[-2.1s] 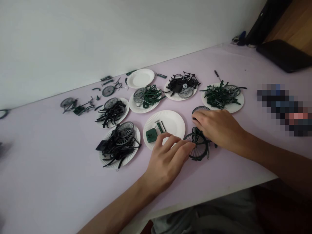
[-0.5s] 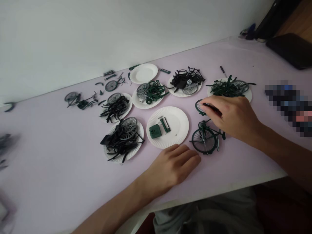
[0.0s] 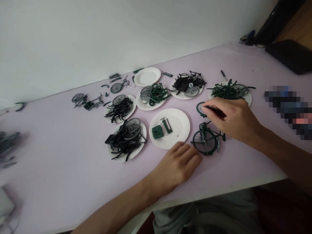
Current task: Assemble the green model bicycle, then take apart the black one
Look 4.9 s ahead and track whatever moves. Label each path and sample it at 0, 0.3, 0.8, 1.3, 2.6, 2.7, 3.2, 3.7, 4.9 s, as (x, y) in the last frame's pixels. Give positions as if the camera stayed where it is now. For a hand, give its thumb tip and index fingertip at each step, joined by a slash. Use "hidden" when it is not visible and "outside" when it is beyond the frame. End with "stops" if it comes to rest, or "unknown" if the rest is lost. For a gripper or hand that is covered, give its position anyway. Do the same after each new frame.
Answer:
small black screwdriver: (215, 111) (210, 121) hidden hidden hidden hidden hidden hidden (225, 136)
left hand: (196, 160)/(199, 162) (187, 152)/(191, 151) (187, 147)/(184, 147) (190, 150)/(182, 154) (191, 150)/(176, 161) (191, 150)/(177, 160) (190, 150)/(184, 157) (190, 153)/(186, 157) (196, 153)/(198, 152)
right hand: (206, 109)/(203, 111) (198, 124)/(199, 128) (191, 141)/(189, 141) (190, 145)/(190, 146) (190, 148)/(190, 148) (191, 148)/(190, 148) (191, 148)/(190, 146) (191, 151)/(189, 150) (214, 136)/(225, 142)

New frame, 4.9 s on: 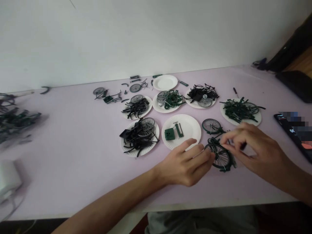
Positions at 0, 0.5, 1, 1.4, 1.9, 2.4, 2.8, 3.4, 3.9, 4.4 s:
green model bicycle: (218, 142) (223, 148) (222, 147) (221, 146) (223, 150) (222, 149) (220, 147) (220, 140) (221, 140) (212, 134)
left hand: (210, 159)/(211, 159) (214, 168)/(214, 168) (213, 168)/(213, 168) (213, 168)/(212, 168) (215, 169)/(212, 171) (213, 169)/(216, 164) (210, 166)/(215, 161) (209, 163)/(213, 156) (211, 162)/(214, 157) (207, 160)/(209, 152)
right hand: (228, 145)/(241, 153) (235, 172)/(234, 180) (233, 168)/(233, 175) (230, 166)/(233, 176) (232, 166)/(229, 173) (225, 181)/(241, 183) (228, 164)/(232, 178) (224, 156)/(225, 168) (236, 135)/(232, 140) (219, 120)/(213, 118)

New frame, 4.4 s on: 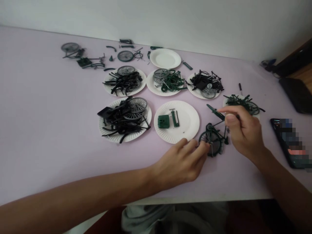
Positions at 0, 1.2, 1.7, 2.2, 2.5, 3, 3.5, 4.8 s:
right hand: (227, 116)/(219, 112) (219, 141)/(222, 141) (217, 140)/(221, 139) (220, 142)/(211, 136) (217, 142)/(212, 139) (219, 143)/(209, 137) (219, 142)/(209, 135) (220, 142)/(209, 129)

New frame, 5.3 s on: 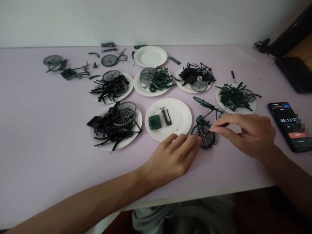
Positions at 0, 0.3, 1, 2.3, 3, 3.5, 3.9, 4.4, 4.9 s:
green model bicycle: (206, 122) (207, 122) (207, 124) (209, 138) (209, 132) stops
small black screwdriver: (223, 125) (244, 105) (235, 112) (222, 117) (230, 131) (221, 138) stops
tiny screw: (177, 131) (177, 131) (177, 131) hidden (189, 134) hidden hidden hidden hidden
left hand: (192, 149)/(199, 141) (192, 149)/(199, 141) (194, 152)/(199, 144) (171, 133)/(169, 140) (186, 138)/(183, 137) (191, 148)/(199, 157) (193, 149)/(200, 159) (195, 157)/(196, 173) (194, 156)/(194, 173)
right hand: (215, 125)/(216, 127) (231, 103)/(230, 106) (220, 114)/(222, 113) (210, 119)/(204, 114) (211, 130)/(209, 132) (199, 146)/(198, 145) (199, 147)/(200, 145) (200, 153)/(199, 148) (202, 152)/(201, 149)

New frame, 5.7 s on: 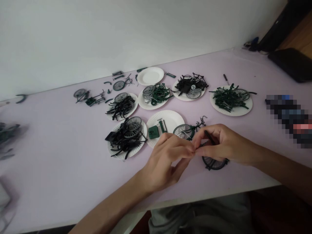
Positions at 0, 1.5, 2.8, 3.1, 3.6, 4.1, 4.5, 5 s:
green model bicycle: (198, 133) (210, 165) (181, 151) (182, 151) (185, 151) (188, 153) (188, 153) (191, 152)
small black screwdriver: (210, 138) (230, 109) (202, 136) (202, 138) (202, 139) (204, 141) (208, 144) (210, 146)
left hand: (189, 153)/(189, 162) (212, 149)/(209, 144) (173, 137)/(171, 137) (173, 138)/(170, 138) (179, 141)/(175, 141) (183, 141)/(177, 141) (186, 142)/(180, 141) (184, 140)/(181, 140)
right hand: (193, 152)/(196, 149) (210, 112)/(211, 103) (188, 138)/(182, 135) (188, 139)/(183, 136) (186, 141)/(184, 141) (190, 141)/(186, 139) (194, 144)/(195, 146) (194, 142)/(187, 135)

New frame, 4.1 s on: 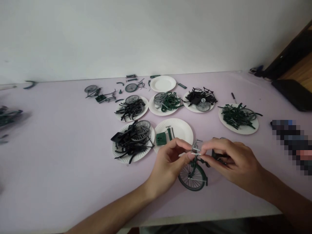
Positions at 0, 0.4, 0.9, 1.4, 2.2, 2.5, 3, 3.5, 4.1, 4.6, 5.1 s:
green model bicycle: (201, 166) (201, 165) (204, 166) (203, 166) (214, 171) (205, 166) (201, 168) (202, 172) (210, 186) (212, 193) (210, 187)
small black screwdriver: (219, 156) (222, 160) (226, 162) (221, 160) (232, 163) (240, 152) (229, 153) (219, 160) (231, 158) (228, 156) (222, 152)
left hand: (198, 153)/(190, 152) (201, 154)/(193, 152) (199, 153)/(193, 152) (199, 154)/(188, 149) (206, 161)/(195, 152) (198, 154)/(190, 147) (197, 152)/(188, 147) (198, 154)/(190, 150) (207, 162)/(199, 160) (209, 166)/(203, 165) (206, 164)/(200, 162)
right hand: (203, 154)/(202, 151) (207, 157)/(210, 160) (207, 155)/(203, 147) (207, 157)/(198, 145) (213, 161)/(202, 145) (219, 147)/(216, 152) (212, 150)/(209, 156) (206, 156)/(201, 158) (213, 164)/(205, 147) (211, 169)/(198, 143) (204, 163)/(194, 141)

